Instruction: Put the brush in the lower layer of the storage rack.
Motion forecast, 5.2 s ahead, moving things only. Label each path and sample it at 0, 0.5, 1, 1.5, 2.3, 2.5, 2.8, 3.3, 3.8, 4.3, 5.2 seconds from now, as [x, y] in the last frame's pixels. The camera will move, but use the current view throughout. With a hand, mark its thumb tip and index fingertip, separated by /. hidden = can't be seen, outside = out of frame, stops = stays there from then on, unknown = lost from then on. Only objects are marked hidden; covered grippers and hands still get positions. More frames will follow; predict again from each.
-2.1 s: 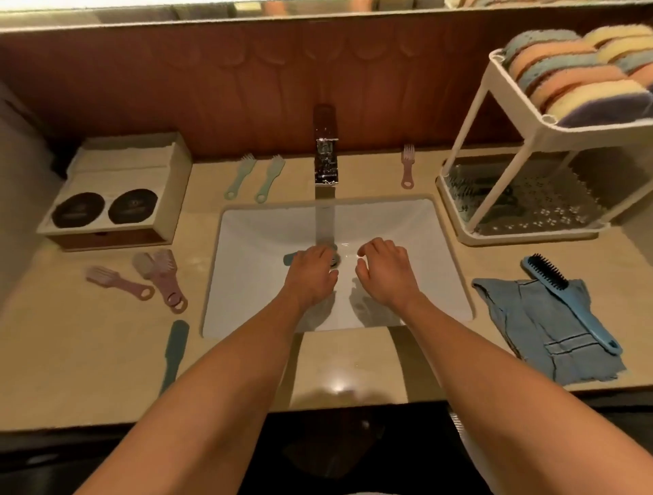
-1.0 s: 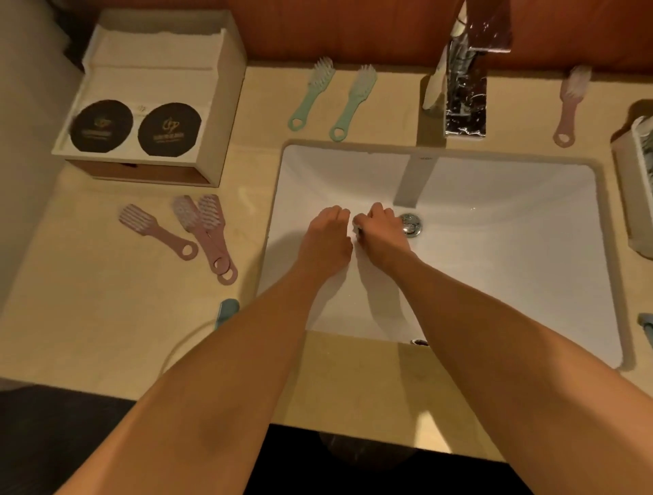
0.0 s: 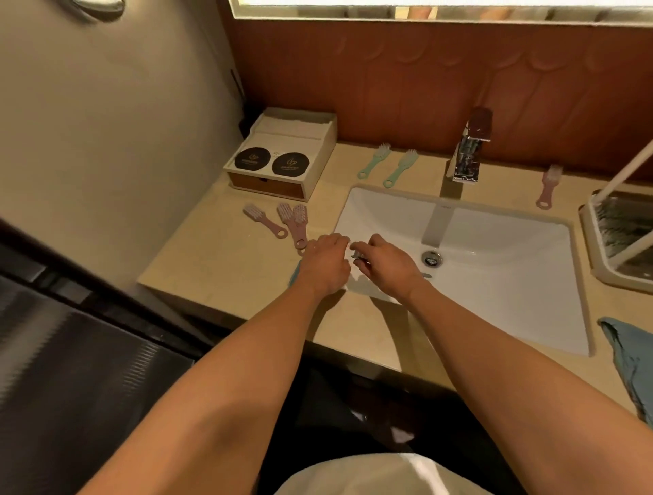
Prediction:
dark teal small brush: [386, 264] [375, 287] [422, 282] [548, 285] outside outside outside outside outside outside [643, 280]
dark teal small brush: [295, 275] [329, 266] [367, 257] [476, 247] [592, 243] [606, 247] [612, 252] [621, 259] [618, 264] hidden hidden
left hand: [345, 255]/[346, 236] [296, 289]/[309, 269] [363, 260]/[372, 255] [479, 248]/[489, 239] [566, 239]/[570, 239] [583, 240]/[588, 241] [601, 249]/[602, 248] [609, 258]/[629, 258] [603, 273]/[628, 263] [603, 282]/[626, 256] [606, 291]/[628, 252]
right hand: [357, 258]/[351, 244] [336, 280]/[335, 265] [385, 273]/[383, 256] [511, 272]/[514, 247] [622, 291]/[626, 266] [646, 296]/[643, 271] outside outside/[647, 267] [641, 277]/[639, 267] [644, 273]/[645, 262] [628, 274]/[630, 263]

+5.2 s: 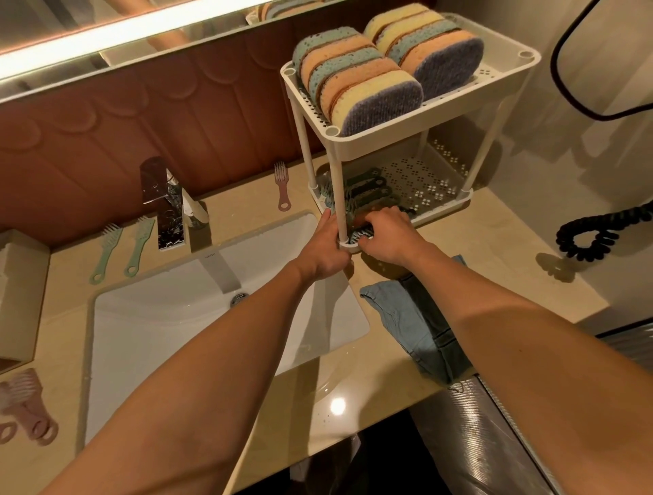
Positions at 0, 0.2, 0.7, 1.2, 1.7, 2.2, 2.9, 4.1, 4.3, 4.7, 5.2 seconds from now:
pink small brush: [5, 433] [5, 433] [5, 433] [5, 433] [5, 433] [5, 433] outside outside [47, 371] [191, 311] [274, 258]
pink small brush: [35, 405] [35, 405] [35, 405] [35, 405] [35, 405] [35, 405] [29, 415] [34, 386] [94, 348] [254, 291] [355, 252]
left hand: [354, 261]/[353, 217] [355, 256]/[355, 219] [351, 253]/[355, 227] [304, 278]/[300, 233] [204, 326]/[196, 288] [48, 400]/[41, 365] outside outside [13, 399]/[13, 383] [162, 327]/[164, 319] [253, 264]/[253, 264]
right hand: [358, 238]/[359, 225] [359, 239]/[364, 229] [360, 246]/[360, 231] [347, 256]/[350, 235] [231, 297]/[232, 276] [78, 374]/[77, 346] outside/[0, 400] [3, 404]/outside [80, 359]/[49, 353] [230, 308]/[199, 292] [333, 274]/[304, 252]

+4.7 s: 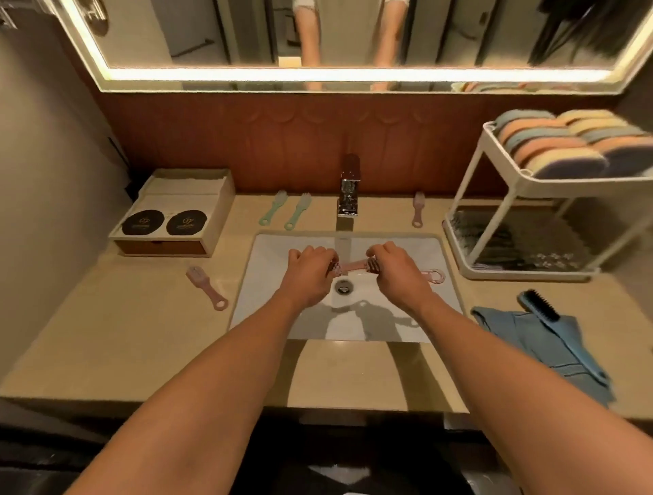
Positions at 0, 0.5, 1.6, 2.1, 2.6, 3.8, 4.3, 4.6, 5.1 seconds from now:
pink small brush: [351, 266] [423, 255] hidden hidden [520, 231] [514, 228] stops
pink small brush: [406, 270] [496, 276] [543, 248] [542, 242] [534, 244] [525, 234] stops
left hand: [335, 266]/[336, 262] [416, 251]/[413, 251] [493, 231]/[490, 230] unknown
right hand: [389, 274]/[370, 253] [475, 283]/[456, 258] [515, 251]/[505, 238] [518, 246]/[512, 224] [508, 252]/[525, 231] [497, 249]/[502, 233] [497, 249]/[503, 232] [499, 247]/[505, 231] [494, 257]/[494, 245]

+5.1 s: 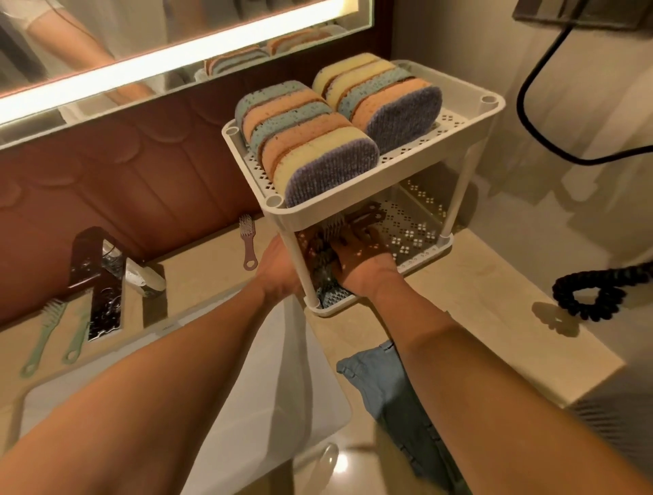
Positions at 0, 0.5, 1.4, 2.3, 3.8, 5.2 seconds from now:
pink small brush: hidden outside outside outside [41, 382] [190, 414]
mint green small brush: [79, 334] [79, 334] [79, 334] [79, 334] [42, 344] [231, 380]
left hand: [329, 257]/[321, 245] [289, 318]/[284, 285] outside/[48, 453] outside [17, 404]/[35, 377] [185, 418]/[180, 397]
right hand: [336, 270]/[333, 251] [330, 307]/[333, 277] [84, 485]/[92, 440] outside [50, 349]/[59, 333] [214, 389]/[194, 375]

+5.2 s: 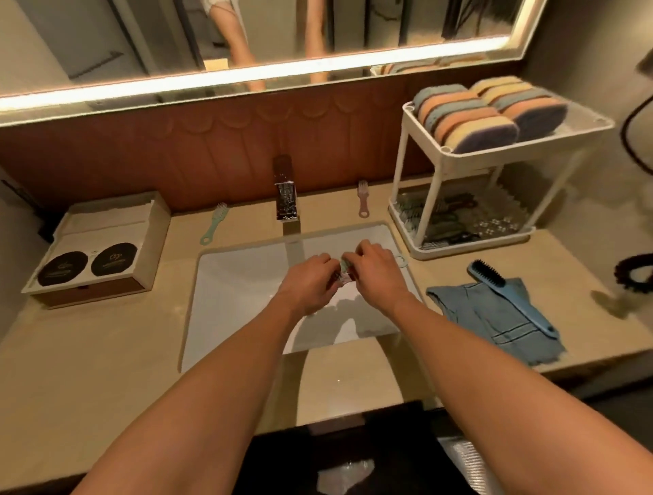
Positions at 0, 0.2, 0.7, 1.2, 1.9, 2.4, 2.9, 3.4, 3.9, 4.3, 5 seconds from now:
pink small brush: [345, 277] [376, 271] [395, 232] [428, 214] [456, 212] [455, 211] [458, 211] [459, 215] [459, 215] [459, 215] hidden
mint green small brush: [373, 265] [413, 259] [446, 252] [471, 235] [467, 235] [462, 234] [458, 234] hidden hidden hidden hidden
left hand: [342, 277]/[337, 268] [366, 270]/[358, 265] [389, 233]/[379, 234] [423, 216]/[419, 214] [447, 216]/[443, 207] [438, 212]/[435, 200] [442, 217]/[433, 217] [442, 218]/[434, 215] [428, 212]/[424, 205] [420, 239]/[422, 223] [364, 259]/[361, 236]
right hand: [360, 269]/[347, 258] [407, 262]/[391, 251] [453, 260]/[435, 239] [477, 238]/[464, 230] [468, 234]/[465, 218] [462, 235]/[471, 218] [459, 232]/[461, 212] [455, 231]/[459, 214] [463, 231]/[467, 215] [460, 235]/[460, 234] [386, 255]/[381, 242]

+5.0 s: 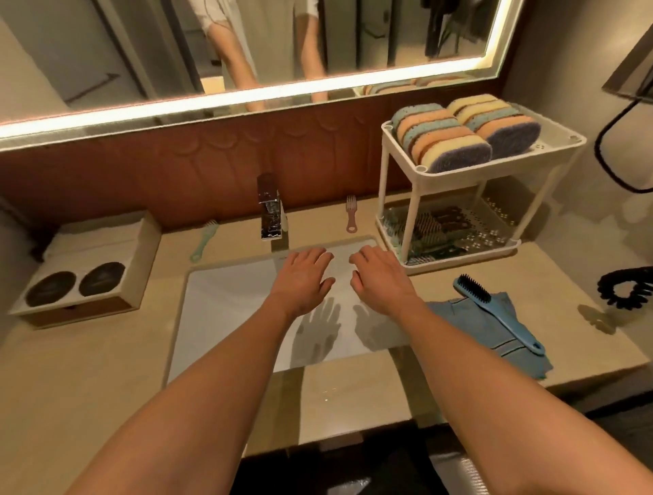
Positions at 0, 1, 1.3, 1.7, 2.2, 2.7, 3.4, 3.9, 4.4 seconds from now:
mint green small brush: [203, 241] [203, 241] [197, 234] [205, 239] [227, 265] [286, 271] [312, 245] [316, 250] [317, 256]
pink small brush: [351, 213] [351, 213] [351, 213] [351, 213] [351, 213] [351, 213] [341, 216] [341, 223] [338, 233]
left hand: [334, 275]/[331, 252] [209, 261]/[207, 249] [199, 243]/[195, 230] [208, 241]/[202, 231] [215, 268]/[220, 251] [276, 265]/[280, 255] [309, 234]/[306, 215] [318, 234]/[313, 217] [324, 241]/[316, 224]
right hand: [355, 271]/[351, 258] [221, 263]/[219, 252] [213, 249]/[213, 244] [220, 250]/[219, 243] [234, 264]/[233, 259] [290, 261]/[287, 252] [328, 235]/[333, 224] [332, 219]/[346, 218] [335, 227]/[339, 221]

